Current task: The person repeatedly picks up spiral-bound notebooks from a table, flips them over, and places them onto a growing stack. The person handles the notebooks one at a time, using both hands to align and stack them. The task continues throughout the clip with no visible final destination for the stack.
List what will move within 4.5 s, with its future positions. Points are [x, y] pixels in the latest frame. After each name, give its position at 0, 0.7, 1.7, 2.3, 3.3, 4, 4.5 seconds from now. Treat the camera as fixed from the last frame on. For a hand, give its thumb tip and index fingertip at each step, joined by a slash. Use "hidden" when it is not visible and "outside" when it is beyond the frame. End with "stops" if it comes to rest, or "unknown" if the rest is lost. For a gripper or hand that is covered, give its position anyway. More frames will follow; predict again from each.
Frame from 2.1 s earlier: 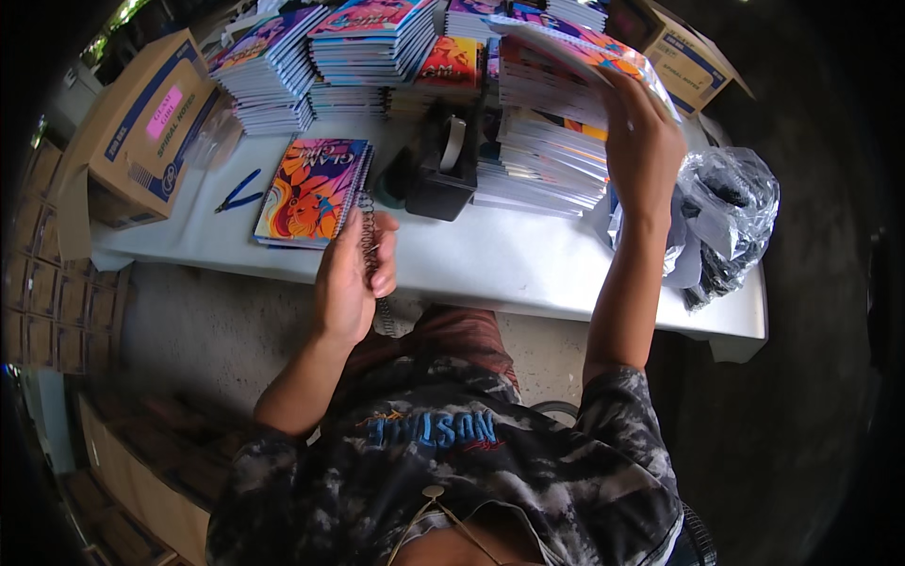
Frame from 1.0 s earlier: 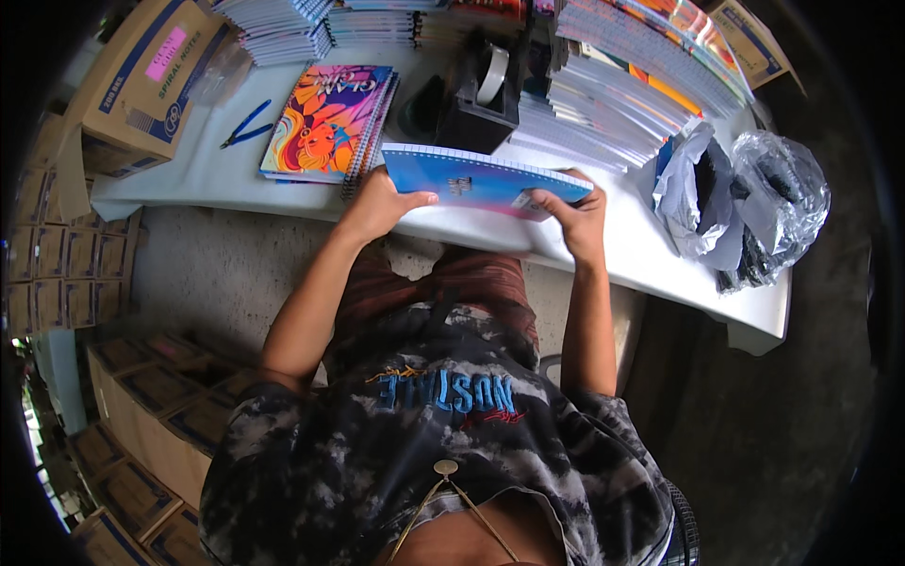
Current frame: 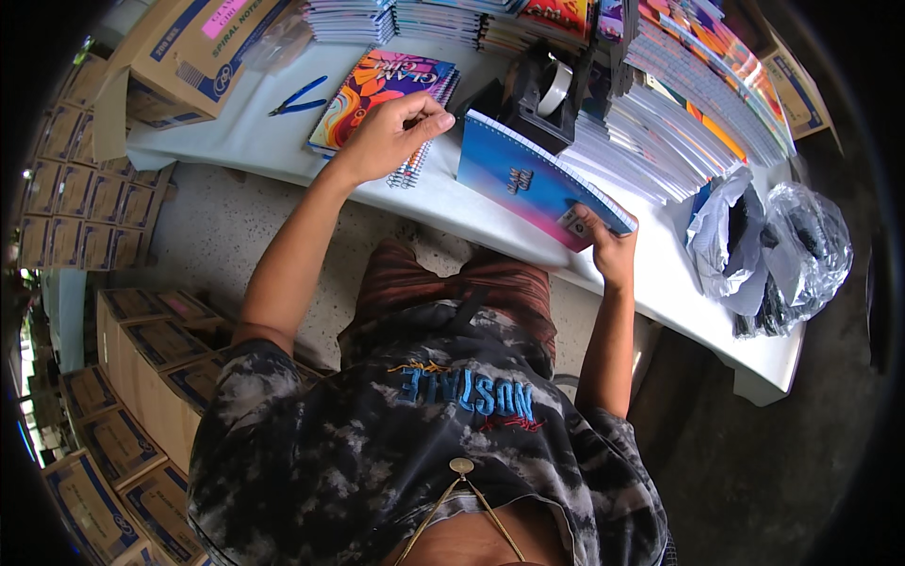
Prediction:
Glam Girl notebook: [537, 184] [523, 187] [505, 187] [482, 205] [482, 204] [458, 176] [457, 171]
black spiral coil: [417, 123] [373, 125] [412, 118] [415, 141] [466, 173] [467, 176] [473, 164]
left hand: [448, 123]/[442, 126] [453, 131]/[457, 108] [460, 126]/[479, 62] [437, 182]/[378, 80] [475, 250]/[462, 166] [491, 317]/[528, 267] [514, 322]/[531, 248]
right hand: [578, 209]/[577, 192] [565, 216]/[563, 193] [551, 219]/[543, 189] [531, 235]/[523, 207] [512, 234]/[504, 196] [514, 238]/[510, 195] [510, 245]/[507, 195]

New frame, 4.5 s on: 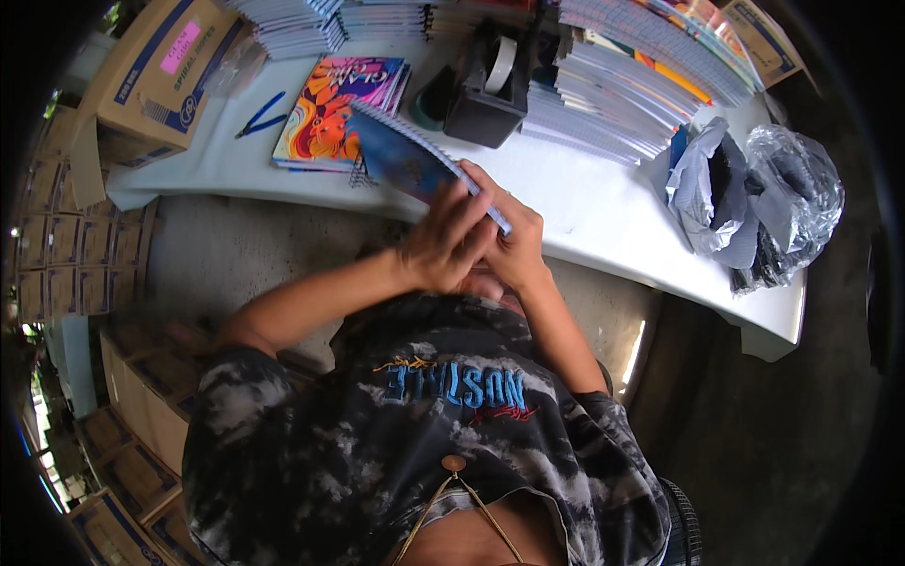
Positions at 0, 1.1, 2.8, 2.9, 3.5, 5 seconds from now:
Glam Girl notebook: [413, 160] [426, 247] [339, 112] [339, 112] [340, 99] [337, 102]
black spiral coil: [427, 150] [423, 215] [380, 123] [381, 123] [385, 105] [390, 93]
left hand: [492, 303]/[493, 224] [418, 208]/[418, 193] [376, 167]/[353, 135] [374, 165]/[352, 134] [380, 144]/[346, 110] [415, 161]/[410, 143]
right hand: [479, 225]/[466, 175] [442, 214]/[453, 200] unknown

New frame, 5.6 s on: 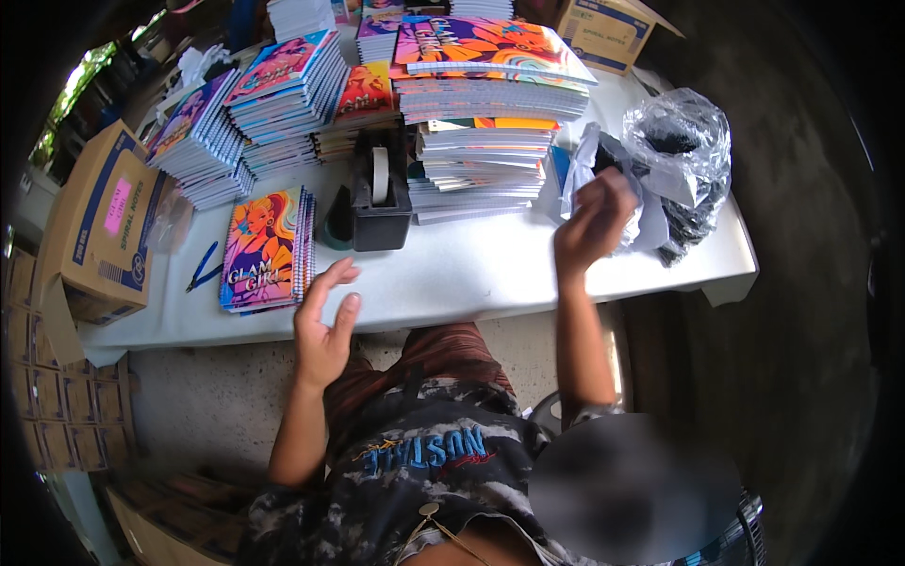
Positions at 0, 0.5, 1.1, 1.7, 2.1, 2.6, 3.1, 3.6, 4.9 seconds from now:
Glam Girl notebook: [488, 45] [483, 47] [466, 228] [430, 246] [429, 257] [420, 253] [413, 259] [410, 262] [370, 309]
black spiral coil: [594, 212] [318, 299] [317, 289] [370, 259] [370, 275] [329, 251] [298, 273] [298, 243] [299, 283]
left hand: [354, 293]/[346, 261] [306, 274]/[329, 279] [346, 306]/[337, 249] [377, 272]/[369, 255] [375, 285]/[370, 269] [323, 246]/[329, 252] [313, 230]/[320, 263] [319, 253]/[318, 240] [333, 289]/[280, 245]
right hand: [588, 196]/[598, 183] [478, 79]/[478, 43] [553, 253]/[531, 232] [472, 254]/[474, 242] [463, 267]/[468, 251] [461, 255]/[455, 250] [453, 265]/[450, 259] [450, 271]/[442, 251] [421, 308]/[401, 290]

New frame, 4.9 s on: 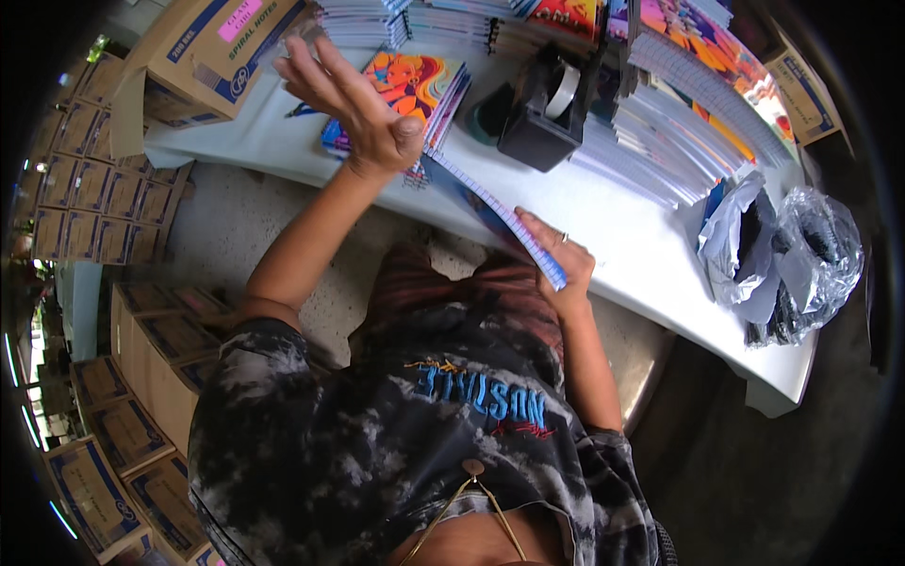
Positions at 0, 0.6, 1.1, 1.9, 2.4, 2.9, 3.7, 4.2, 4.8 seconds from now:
Glam Girl notebook: [492, 215] [504, 214] [506, 209] [512, 216] [490, 166] [457, 158] [486, 236] [490, 184] [405, 93]
black spiral coil: [428, 153] [464, 162] [493, 190] [495, 187] [486, 158] [467, 150] [530, 200] [549, 131] [445, 123]
left hand: [461, 176]/[426, 107] [490, 182]/[446, 93] [503, 223]/[513, 126] [495, 212]/[496, 112] [500, 293]/[529, 221] [520, 284]/[517, 199] [490, 191]/[498, 177] [462, 147]/[461, 129] [348, 104]/[344, 97]
right hand: [541, 243]/[535, 215] [535, 236]/[529, 206] [528, 240]/[522, 214] [530, 231]/[520, 191] [523, 223]/[518, 179] [507, 226]/[507, 178] [509, 209]/[521, 200] [567, 197]/[571, 185] [433, 121]/[447, 135]

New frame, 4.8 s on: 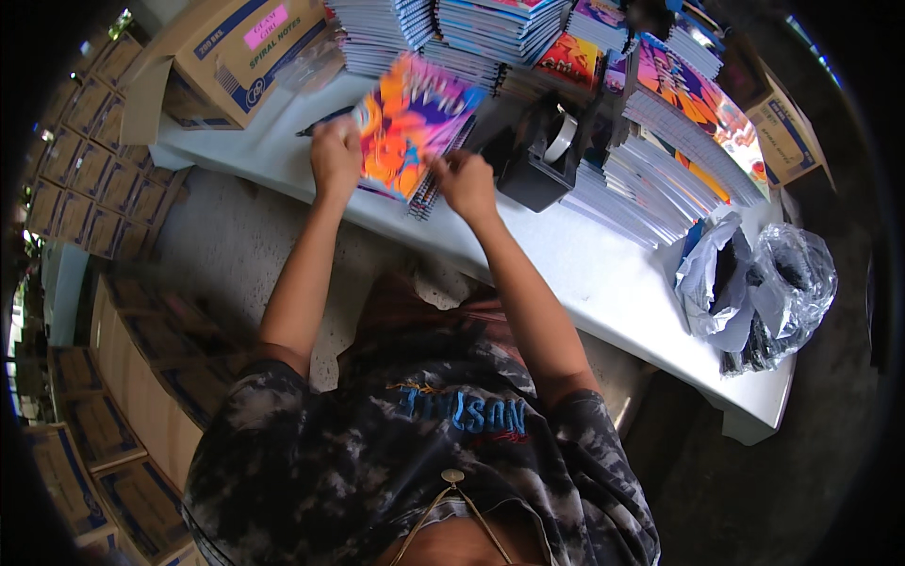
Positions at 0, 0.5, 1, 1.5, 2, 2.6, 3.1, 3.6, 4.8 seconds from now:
Glam Girl notebook: [410, 127] [413, 138] [436, 127] stops
Glam Girl notebook: [700, 102] [700, 102] [700, 102] [700, 102] [700, 102] [700, 102] [694, 102] [556, 266] [537, 223]
black spiral coil: hidden hidden hidden hidden hidden [687, 289] [520, 245] hidden [459, 153]
left hand: [355, 133]/[351, 125] [347, 155]/[351, 139] [402, 144]/[403, 128] [417, 156]/[424, 147] [426, 161]/[433, 154] [499, 243]/[521, 228] [521, 267]/[529, 248] [509, 238]/[515, 188] [461, 153]/[462, 166]
right hand: [434, 156]/[445, 170] [616, 224]/[612, 222] [718, 278]/[723, 286] [713, 272]/[719, 278] [733, 267]/[730, 275] [717, 282]/[715, 264] [690, 147]/[709, 109] [629, 282]/[644, 257] [578, 242]/[581, 224]

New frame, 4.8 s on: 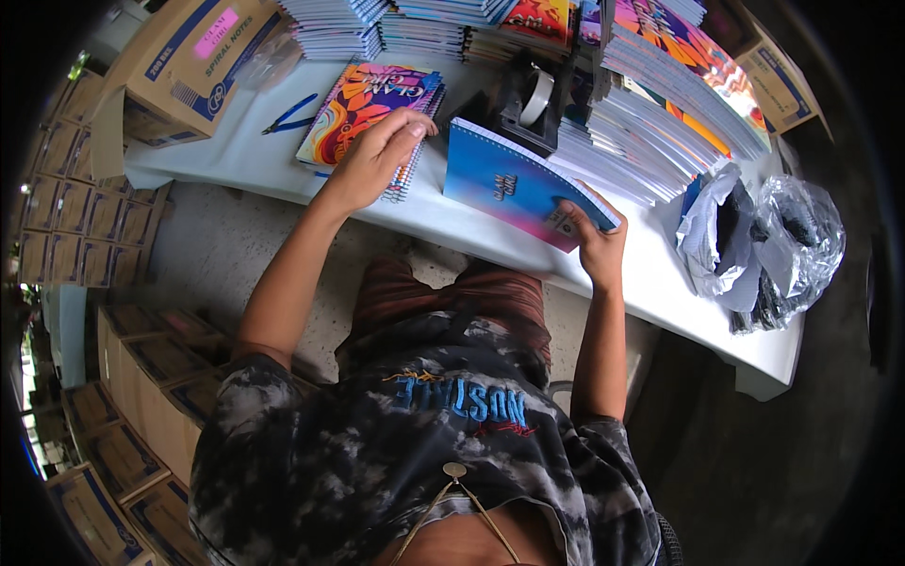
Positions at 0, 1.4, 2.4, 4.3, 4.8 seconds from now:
black spiral coil: [421, 127] [423, 128] [439, 159] [447, 118] [440, 123]
left hand: [422, 127]/[428, 140] [441, 123]/[448, 121] [415, 142]/[429, 130] [458, 135]/[470, 118] [448, 134]/[451, 122]
right hand: [566, 205]/[567, 185] [560, 217]/[557, 193] [575, 213]/[574, 190] [568, 220]/[567, 196] [556, 223]/[556, 199]

